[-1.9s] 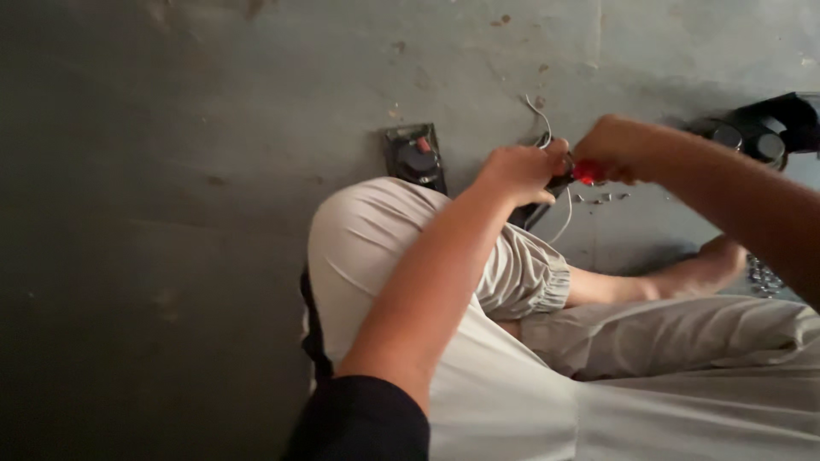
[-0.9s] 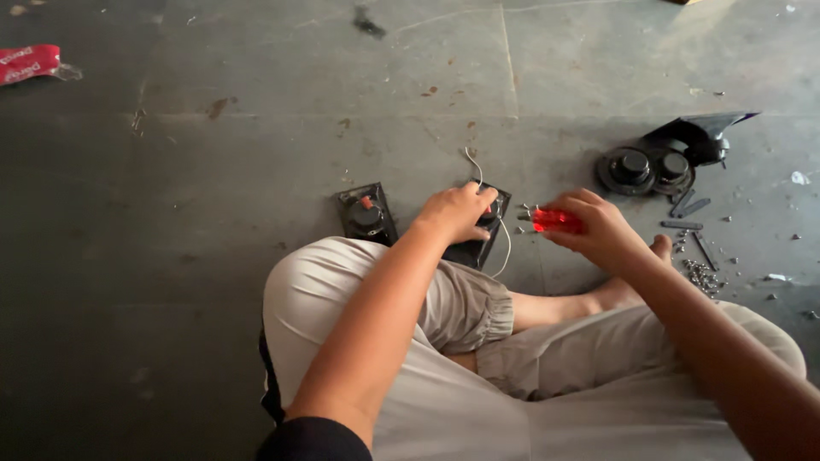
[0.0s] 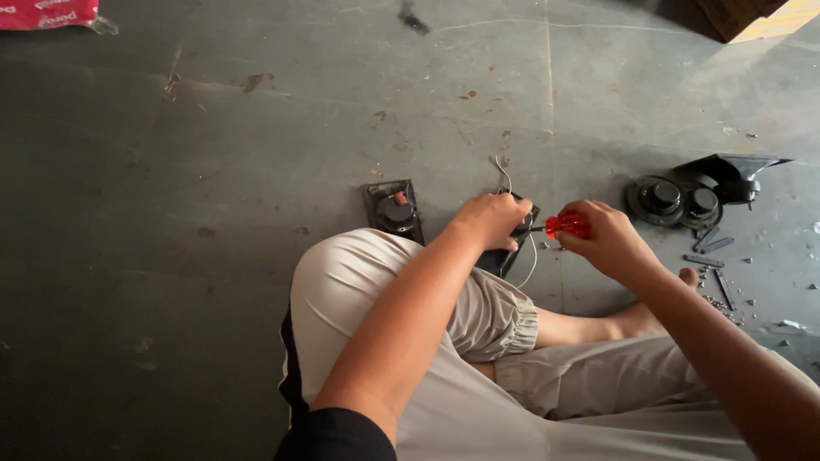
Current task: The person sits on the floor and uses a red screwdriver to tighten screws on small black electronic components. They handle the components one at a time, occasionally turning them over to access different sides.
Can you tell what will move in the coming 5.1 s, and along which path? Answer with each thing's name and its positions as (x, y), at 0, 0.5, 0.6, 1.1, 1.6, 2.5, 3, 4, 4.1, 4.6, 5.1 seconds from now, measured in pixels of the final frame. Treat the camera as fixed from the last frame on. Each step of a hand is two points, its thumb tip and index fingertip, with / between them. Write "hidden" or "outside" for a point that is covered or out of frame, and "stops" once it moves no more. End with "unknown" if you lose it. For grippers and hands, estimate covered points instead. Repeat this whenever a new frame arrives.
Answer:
red-handled screwdriver: (564, 227) (538, 229) (540, 225) (540, 227) (526, 225) (533, 227) (548, 250) (579, 295) stops
left hand: (512, 247)/(518, 217) (512, 249)/(521, 215) (513, 250)/(522, 217) (510, 251)/(517, 218) (514, 253)/(519, 217) (514, 253)/(521, 219) (516, 251)/(523, 222) (497, 250)/(492, 194) (492, 245)/(503, 194) (492, 247)/(518, 201) (501, 248)/(500, 217)
right hand: (558, 239)/(563, 214) (559, 227)/(542, 221) (554, 232)/(558, 222) (532, 229)/(552, 230) (551, 239)/(549, 226) (549, 235)/(542, 223) (543, 232)/(547, 231) (561, 278)/(567, 265) (574, 256)/(577, 256) (565, 234)/(566, 225) (570, 227)/(574, 225)

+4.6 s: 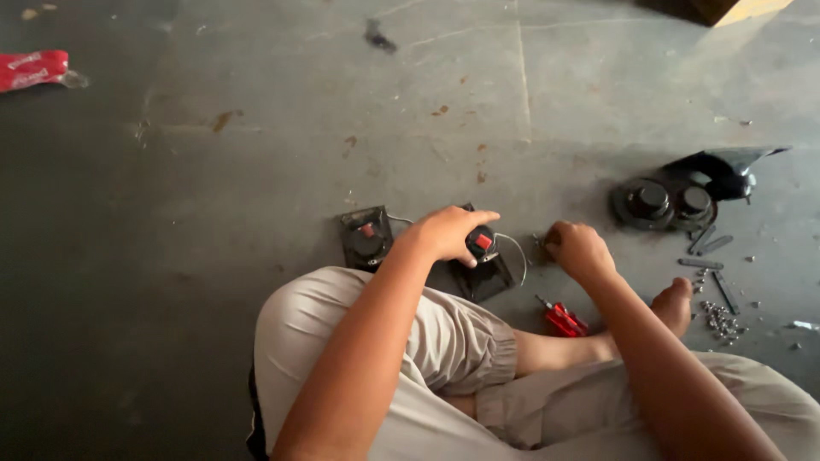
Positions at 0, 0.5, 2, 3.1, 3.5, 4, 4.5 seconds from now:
black horn tweeter with white wire: (482, 256) (489, 259) (504, 266) stops
left hand: (470, 267)/(494, 217) (478, 269)/(476, 235) (502, 268)/(488, 229) stops
right hand: (551, 244)/(552, 234) (553, 238)/(558, 235) (520, 262)/(522, 254) (522, 257)/(521, 243) (522, 254)/(524, 244) (517, 257)/(520, 249) (525, 253)/(525, 247)

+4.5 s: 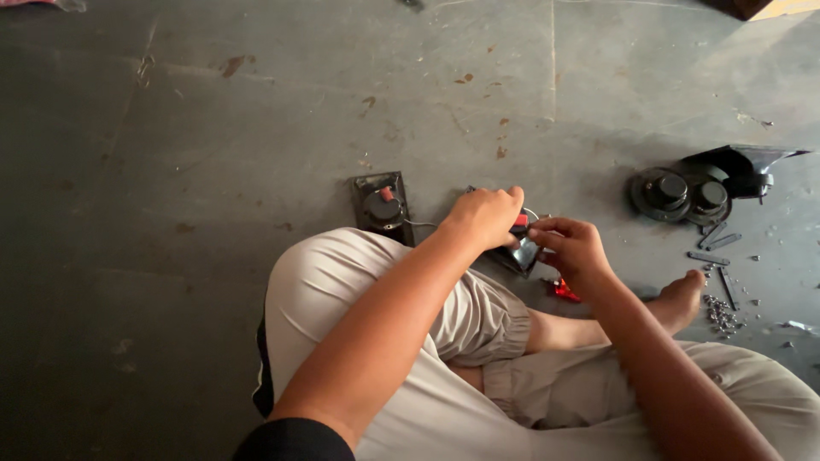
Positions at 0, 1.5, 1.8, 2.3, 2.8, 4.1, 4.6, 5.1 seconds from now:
red-handled screwdriver: (565, 291) (592, 254) (578, 222) (567, 223) (554, 221) (551, 228) (545, 224) (546, 222)
right hand: (534, 234)/(535, 228) (582, 264)/(594, 232) (561, 236)/(575, 204) (554, 236)/(565, 203) (534, 231)/(548, 199) (545, 217)/(566, 217) (535, 235)/(551, 211) (544, 212)/(580, 225)

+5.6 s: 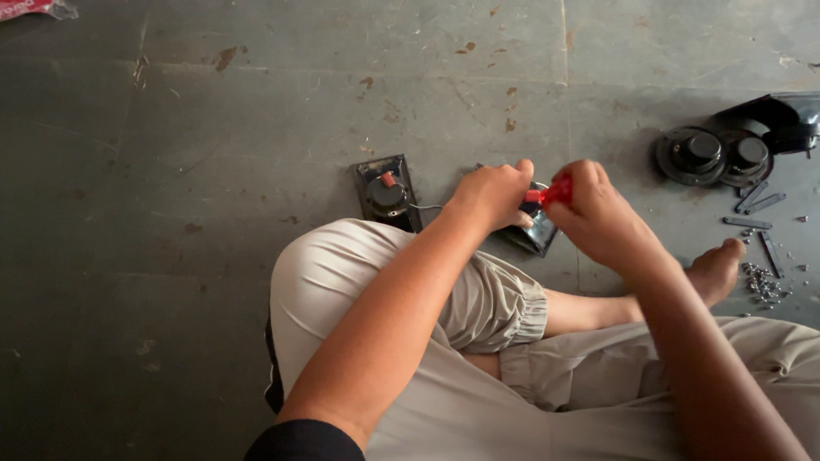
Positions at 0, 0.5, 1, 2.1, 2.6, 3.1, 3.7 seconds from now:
right hand: (543, 201)/(559, 176) (552, 202)/(562, 177) (546, 206)/(550, 173) (557, 177)/(583, 157) (568, 189)/(592, 177) (557, 198)/(588, 166) (557, 197)/(576, 161)

